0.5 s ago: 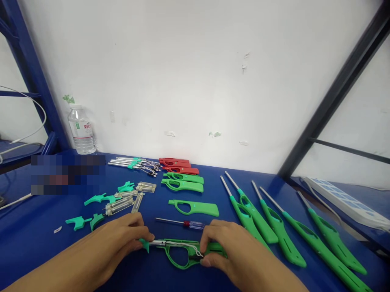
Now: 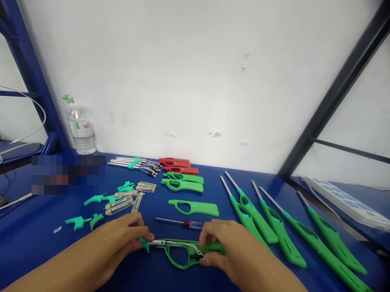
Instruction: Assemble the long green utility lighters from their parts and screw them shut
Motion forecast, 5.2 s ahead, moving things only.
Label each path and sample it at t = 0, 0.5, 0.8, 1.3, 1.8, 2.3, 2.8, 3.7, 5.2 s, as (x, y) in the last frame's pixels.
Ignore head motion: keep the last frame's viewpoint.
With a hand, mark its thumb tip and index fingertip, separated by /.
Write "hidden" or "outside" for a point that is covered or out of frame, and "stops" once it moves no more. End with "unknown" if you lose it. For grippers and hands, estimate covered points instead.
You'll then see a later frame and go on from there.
metal nozzle tube with teal collar and wires: (146, 243) (145, 243) (146, 243) (145, 243) (143, 243) (144, 243) (147, 242) (141, 242) (133, 242)
open green lighter shell half: (194, 251) (194, 251) (194, 251) (194, 251) (194, 251) (194, 251) (194, 251) (194, 251) (185, 258)
teal plastic trigger: (96, 220) (96, 220) (96, 220) (92, 222) (88, 223) (102, 219) (159, 242) (185, 252) (176, 257)
left hand: (143, 235)/(151, 242) (141, 238)/(152, 243) (140, 237)/(152, 242) (122, 213)/(131, 211) (103, 210)/(110, 205) (94, 210)/(113, 210) (148, 241)/(170, 236) (179, 240)/(187, 248) (151, 245)/(175, 256)
right hand: (204, 266)/(197, 253) (200, 252)/(196, 254) (201, 248)/(198, 251) (205, 261)/(199, 259) (202, 261)/(199, 259) (205, 259)/(199, 259) (203, 257)/(198, 256) (203, 259)/(196, 262) (190, 265)/(190, 264)

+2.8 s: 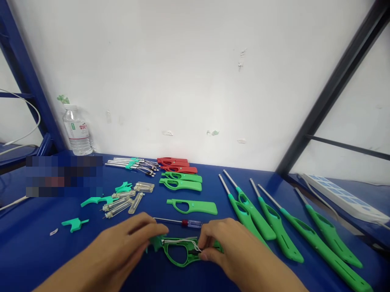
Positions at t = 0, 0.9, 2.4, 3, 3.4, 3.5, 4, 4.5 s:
metal nozzle tube with teal collar and wires: (145, 243) (139, 243) (131, 242) stops
open green lighter shell half: (193, 251) (193, 251) (184, 257) stops
teal plastic trigger: (157, 242) (183, 251) (175, 257) (175, 257) (176, 257) (176, 256) stops
left hand: (146, 241)/(168, 236) (177, 239)/(185, 247) (149, 245)/(174, 255) (158, 241)/(172, 257) (145, 247)/(175, 254) (144, 246)/(175, 252) (152, 242)/(175, 249) (151, 242)/(174, 249)
right hand: (202, 256)/(197, 254) (202, 258)/(195, 261) (189, 264)/(188, 263) (188, 270)/(186, 264) (188, 267)/(184, 264) stops

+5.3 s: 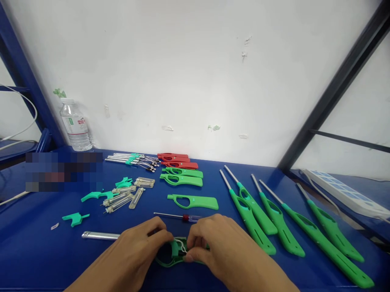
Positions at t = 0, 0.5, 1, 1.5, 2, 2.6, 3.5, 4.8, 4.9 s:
left hand: (152, 238)/(173, 246) (160, 239)/(173, 253) (158, 235)/(174, 243) (162, 243)/(174, 255) (167, 251)/(179, 255) (165, 252)/(177, 260) (165, 247)/(177, 254) (162, 249)/(174, 251) (162, 251)/(174, 254)
right hand: (185, 259)/(184, 258) (188, 251)/(186, 259) (188, 250)/(185, 257) (185, 261)/(185, 259) (184, 264)/(185, 261) (187, 255)/(184, 264) (181, 252)/(181, 257) (186, 250)/(182, 255) (186, 250)/(181, 254)

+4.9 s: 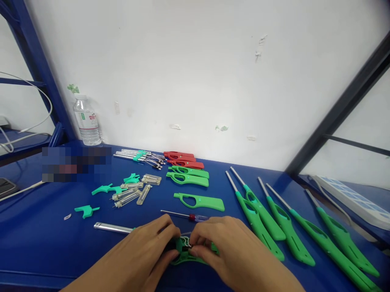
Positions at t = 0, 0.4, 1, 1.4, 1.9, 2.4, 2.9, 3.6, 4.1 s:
left hand: (169, 248)/(180, 251) (167, 247)/(181, 246) (164, 245)/(180, 247) (167, 246)/(179, 250) (164, 247)/(176, 253) (165, 246)/(176, 255) (164, 251)/(178, 259) stops
right hand: (192, 248)/(188, 253) (191, 245)/(187, 250) (192, 245)/(190, 254) (196, 244)/(193, 255) (194, 248)/(192, 256) (192, 245)/(190, 252) (192, 265)/(192, 265) (199, 259)/(193, 266) (197, 261)/(197, 264)

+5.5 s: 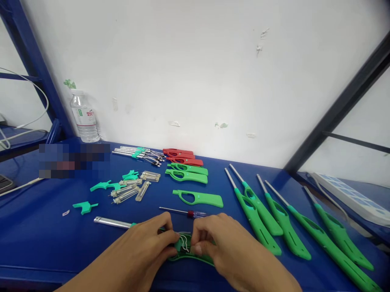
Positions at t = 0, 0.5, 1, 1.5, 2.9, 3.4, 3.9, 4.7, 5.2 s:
left hand: (166, 245)/(176, 256) (159, 237)/(176, 248) (178, 234)/(181, 243) (175, 229)/(181, 241) (148, 223)/(162, 231) (151, 221)/(161, 235) unknown
right hand: (202, 248)/(200, 258) (204, 271)/(198, 241) (201, 262)/(201, 245) (204, 256)/(201, 245) (208, 262)/(198, 239) (208, 259)/(198, 238) (203, 225)/(199, 227) (204, 207)/(196, 206) (202, 207)/(193, 208)

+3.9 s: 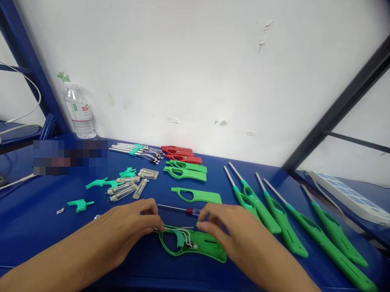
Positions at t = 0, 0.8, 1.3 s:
right hand: (202, 223)/(197, 225) (203, 205)/(194, 204) (200, 205)/(191, 206)

